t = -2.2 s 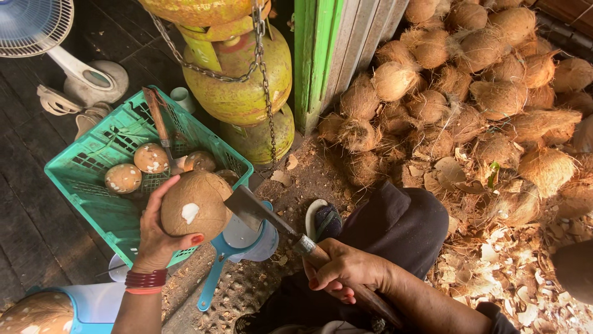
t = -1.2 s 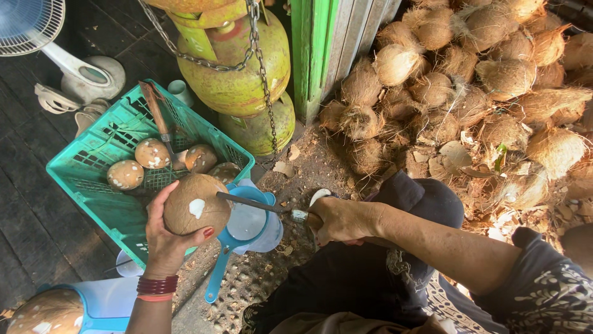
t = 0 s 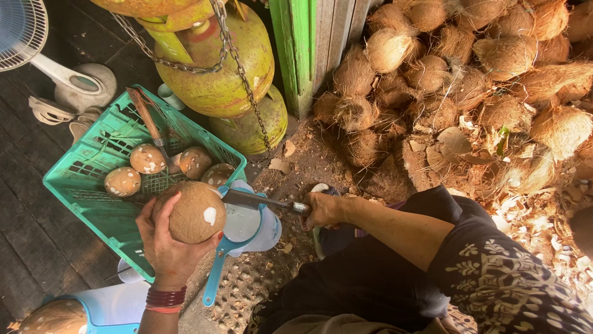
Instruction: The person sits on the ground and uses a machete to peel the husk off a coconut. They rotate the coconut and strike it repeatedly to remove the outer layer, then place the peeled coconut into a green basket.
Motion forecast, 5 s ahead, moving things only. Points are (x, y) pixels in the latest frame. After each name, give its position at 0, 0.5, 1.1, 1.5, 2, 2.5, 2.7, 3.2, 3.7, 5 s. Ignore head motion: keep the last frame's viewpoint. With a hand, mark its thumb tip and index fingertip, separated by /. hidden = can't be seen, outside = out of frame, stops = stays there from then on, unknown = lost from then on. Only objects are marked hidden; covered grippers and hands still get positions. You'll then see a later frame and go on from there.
machete with wooden handle: (285, 205) (288, 210) (288, 209) (292, 209) (293, 206) (289, 204) (290, 201) (337, 133) (481, 151) (457, 200)
smooth brown coconut with white patch: (192, 212) (194, 218) (190, 216) (196, 214) (197, 211) (194, 212) (196, 209) (216, 199) (211, 176) (412, 148)
left hand: (220, 236)/(179, 197) (223, 239)/(182, 201) (223, 240)/(180, 198) (227, 239)/(186, 194) (229, 237)/(189, 190) (227, 239)/(183, 190) (227, 236)/(187, 185) (240, 227)/(213, 175) (239, 203)/(222, 152) (416, 157)/(407, 123)
right hand: (307, 229)/(304, 228) (307, 233)/(305, 232) (305, 234)/(303, 234) (308, 235)/(306, 233) (307, 234)/(308, 234) (304, 234)/(310, 233) (306, 231)/(311, 230) (367, 149)/(371, 147) (456, 171)/(460, 177) (439, 216)/(439, 217)

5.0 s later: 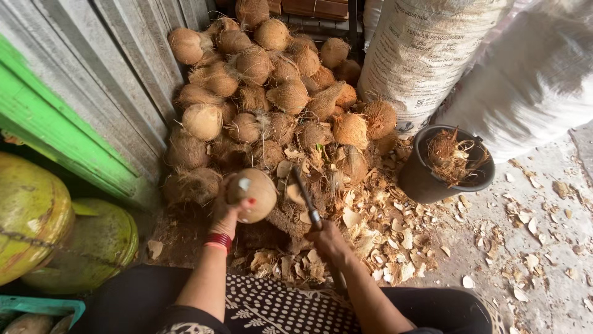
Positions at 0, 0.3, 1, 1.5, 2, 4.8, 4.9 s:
machete with wooden handle: (313, 213) (297, 223) (293, 221) (301, 220) (301, 226) (320, 212) (318, 225)
smooth brown coconut with white patch: (251, 195) (257, 206) (258, 206) (262, 200) (263, 203) hidden hidden
left hand: (254, 203)/(239, 174) (272, 217)/(247, 182) (274, 221)/(249, 183) (274, 223)/(254, 181) (276, 226)/(257, 181) unknown
right hand: (307, 234)/(309, 235) (293, 245)/(296, 245) (292, 242)/(291, 239) (297, 238)/(296, 243) (298, 240)/(297, 245) (313, 235)/(313, 235) (319, 240)/(319, 242)

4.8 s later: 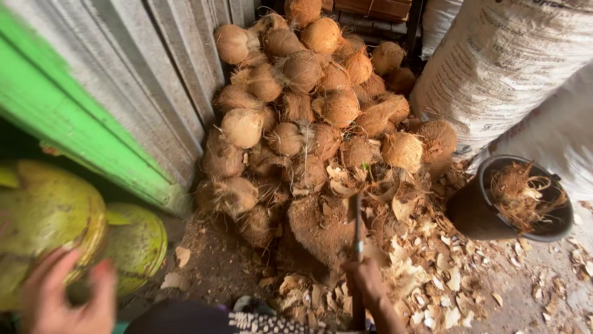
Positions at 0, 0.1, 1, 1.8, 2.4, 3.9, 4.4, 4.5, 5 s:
machete with wooden handle: (359, 245) (352, 256) (343, 269) (342, 247) (333, 255) (313, 262) (334, 263) (328, 256) (321, 251)
pale fibrous coconut: (243, 127) (243, 127) (252, 154) (290, 234) (288, 236) (272, 248) (295, 232) (292, 231) (280, 230)
right hand: (349, 270)/(348, 270) (353, 272)/(351, 274) (348, 275)/(344, 279) (334, 275)/(335, 276) (329, 280)/(329, 277) (313, 290)/(309, 289) (323, 288)/(323, 285) (324, 287)/(324, 285) (319, 286)/(316, 283)

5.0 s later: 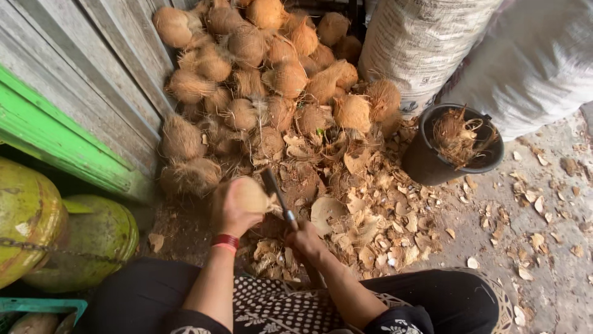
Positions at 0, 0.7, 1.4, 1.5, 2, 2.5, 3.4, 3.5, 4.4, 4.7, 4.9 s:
machete with wooden handle: (288, 214) (303, 215) (305, 206) (310, 203) (292, 214) (293, 222) (296, 220) (298, 217) (294, 219) (310, 209) (292, 224)
pale fibrous coconut: (246, 199) (245, 204) (254, 199) (257, 196) (247, 201) (225, 182) (262, 195) (256, 200) (256, 197) (260, 194) (259, 199)
left hand: (268, 213)/(244, 183) (256, 205)/(226, 182) (268, 218)/(246, 176) (272, 216)/(248, 175) (264, 210)/(233, 176) (212, 186)/(208, 178) (278, 216)/(255, 172) (270, 218)/(253, 172) (273, 216)/(245, 174) (271, 222)/(257, 172) (274, 221)/(261, 172)
right hand: (289, 245)/(287, 243) (299, 234)/(296, 241) (301, 234)/(302, 233) (301, 228)/(300, 228) (291, 245)/(294, 240) (291, 250)/(290, 249) (294, 245)/(296, 241) (296, 247)/(298, 243) (293, 244)/(295, 240) (298, 238)/(301, 236) (289, 247)/(289, 238)

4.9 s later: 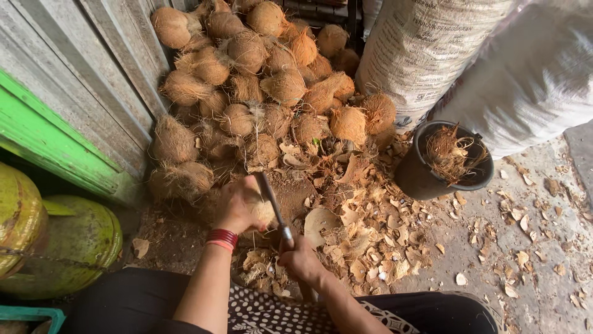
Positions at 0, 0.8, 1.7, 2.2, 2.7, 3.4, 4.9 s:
machete with wooden handle: (285, 232) (294, 228) (289, 235) (297, 233) (281, 240) (285, 231) (307, 225)
right hand: (281, 255)/(281, 246) (286, 257)/(288, 255) (285, 251)/(283, 249) (288, 251)/(288, 250) (287, 258)/(286, 251) (291, 248)/(286, 244) (300, 248)/(297, 247)

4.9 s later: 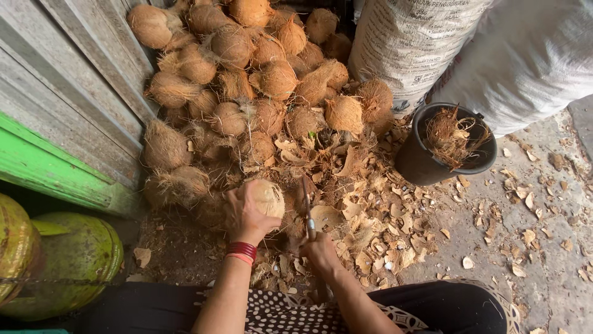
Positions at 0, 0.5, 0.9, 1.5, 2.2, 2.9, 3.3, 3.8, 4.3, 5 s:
machete with wooden handle: (309, 223) (301, 226) (301, 217) (287, 231) (294, 227) (302, 228) (298, 227) (300, 222) (307, 223) (288, 228)
pale fibrous coconut: (260, 204) (267, 208) (256, 205) (257, 209) (260, 206) (267, 205) (263, 201) (247, 206) (252, 213) (254, 208)
left hand: (278, 223)/(257, 183) (284, 228)/(271, 184) (267, 229)/(249, 181) (281, 227)/(250, 184) (280, 226)/(252, 183) (283, 229)/(269, 184) (281, 224)/(261, 184) (263, 223)/(237, 185) (264, 231)/(250, 185) (265, 223)/(251, 176)
right hand: (304, 246)/(302, 245) (298, 248)/(297, 251) (293, 245)/(293, 242) (291, 247)/(286, 245) (293, 241)/(293, 238) (295, 256)/(296, 252) (295, 244)/(295, 238) (299, 239)/(296, 244) (300, 237)/(294, 246) (287, 248)/(284, 242)

